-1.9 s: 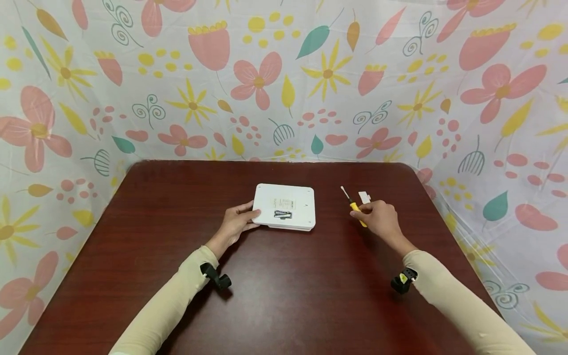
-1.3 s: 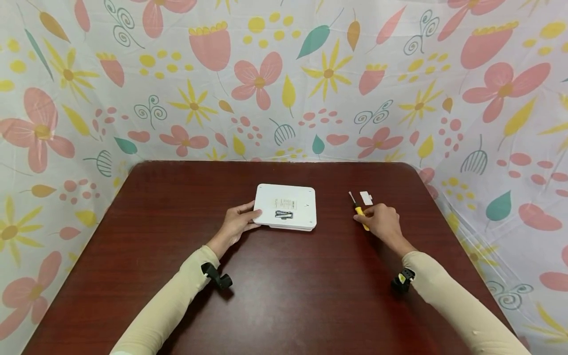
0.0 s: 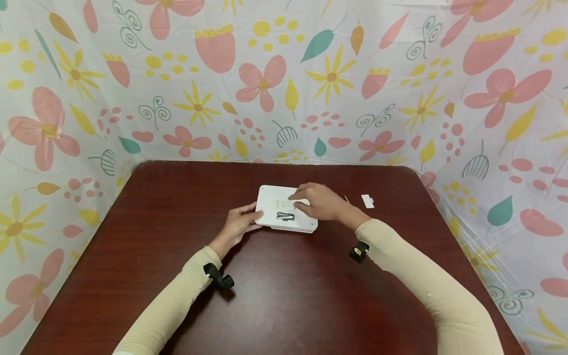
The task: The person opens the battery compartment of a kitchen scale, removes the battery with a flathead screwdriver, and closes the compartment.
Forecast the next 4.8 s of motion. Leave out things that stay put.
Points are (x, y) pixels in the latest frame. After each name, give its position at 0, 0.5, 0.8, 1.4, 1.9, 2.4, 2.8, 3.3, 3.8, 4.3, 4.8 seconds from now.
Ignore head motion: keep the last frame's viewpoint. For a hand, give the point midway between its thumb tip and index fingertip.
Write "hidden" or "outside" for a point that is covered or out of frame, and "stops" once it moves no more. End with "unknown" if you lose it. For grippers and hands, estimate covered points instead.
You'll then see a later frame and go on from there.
small dark battery: (286, 214) (281, 213) (281, 212) (281, 212) (280, 211) (284, 210) (292, 210) (318, 196) (340, 197) (335, 199) (333, 201)
right hand: (301, 203) (289, 214) (287, 216) (290, 215) (291, 213) (292, 211) (300, 207) (327, 191) (345, 194) (341, 197) (337, 200)

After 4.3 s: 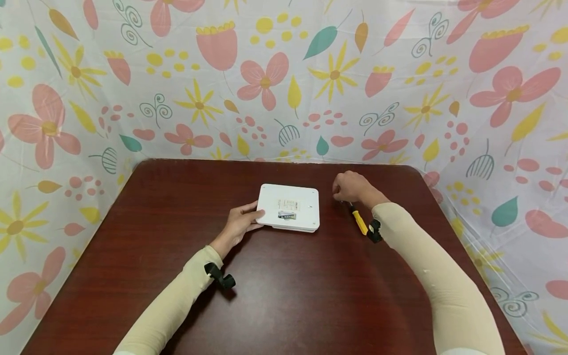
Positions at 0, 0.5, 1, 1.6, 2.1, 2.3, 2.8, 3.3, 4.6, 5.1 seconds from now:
small dark battery: (287, 216) (287, 216) (287, 216) (287, 216) (287, 216) (284, 216) (282, 215) (282, 215) (298, 202) (330, 198)
right hand: (344, 196) (340, 199) (341, 198) (321, 197) (297, 214) (294, 216) (294, 218) (297, 218) (309, 206) (339, 200)

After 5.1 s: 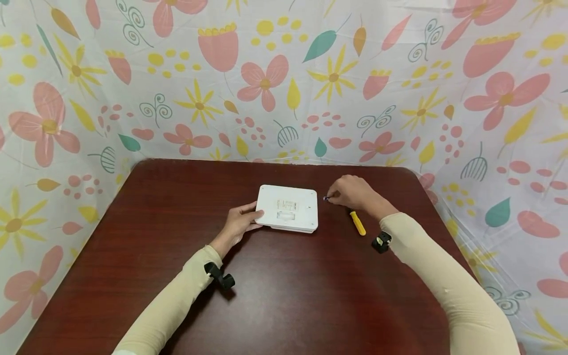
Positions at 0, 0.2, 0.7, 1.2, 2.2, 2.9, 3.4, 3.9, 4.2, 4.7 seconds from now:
small dark battery: (328, 198) (332, 199) (333, 205) stops
white plastic battery cover: (367, 200) (367, 200) (367, 200) (367, 200) (367, 200) (368, 201) (368, 200) (353, 198) (345, 206) (338, 206)
right hand: (337, 200) (342, 202) (344, 207) (343, 208) (379, 191) (380, 201) (380, 199) (366, 197) (356, 205) (349, 201)

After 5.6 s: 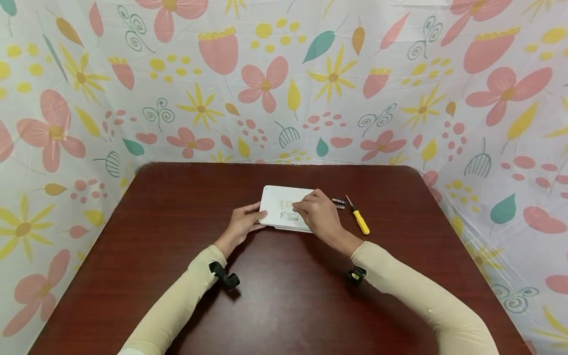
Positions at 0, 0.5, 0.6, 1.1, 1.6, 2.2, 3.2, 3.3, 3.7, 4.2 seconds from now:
white plastic battery cover: (296, 210) (288, 216) stops
right hand: (302, 208) (296, 215) (296, 216) (296, 218) (296, 219) (299, 223) (330, 207) (328, 210) (325, 214) (325, 215)

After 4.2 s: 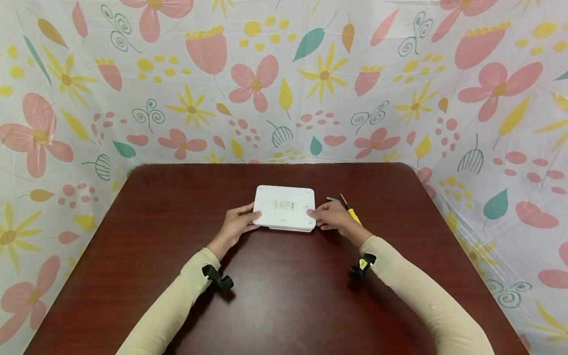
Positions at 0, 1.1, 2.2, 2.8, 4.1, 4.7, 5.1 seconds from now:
white digital kitchen scale: (285, 208) (286, 200) (291, 197) (290, 211) (286, 219) (285, 224) (285, 224)
right hand: (319, 214) (324, 211) (328, 207) (334, 214) (325, 214) (326, 218) (327, 218)

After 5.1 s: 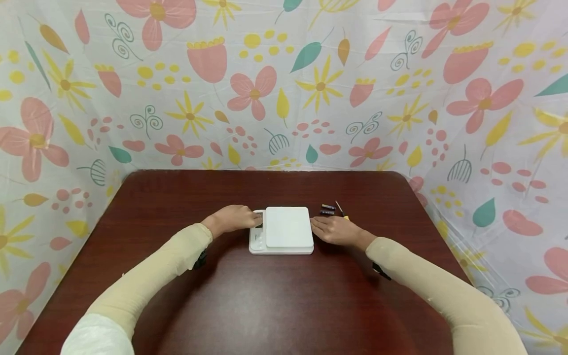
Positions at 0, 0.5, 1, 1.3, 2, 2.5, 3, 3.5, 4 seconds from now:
left hand: (263, 220) (261, 211) (263, 215) (264, 215) (264, 217) (262, 219) (259, 224) (261, 237) (264, 247)
right hand: (322, 224) (328, 226) (322, 250) (319, 253) (319, 254) (325, 247) (322, 224) (316, 214) (310, 212)

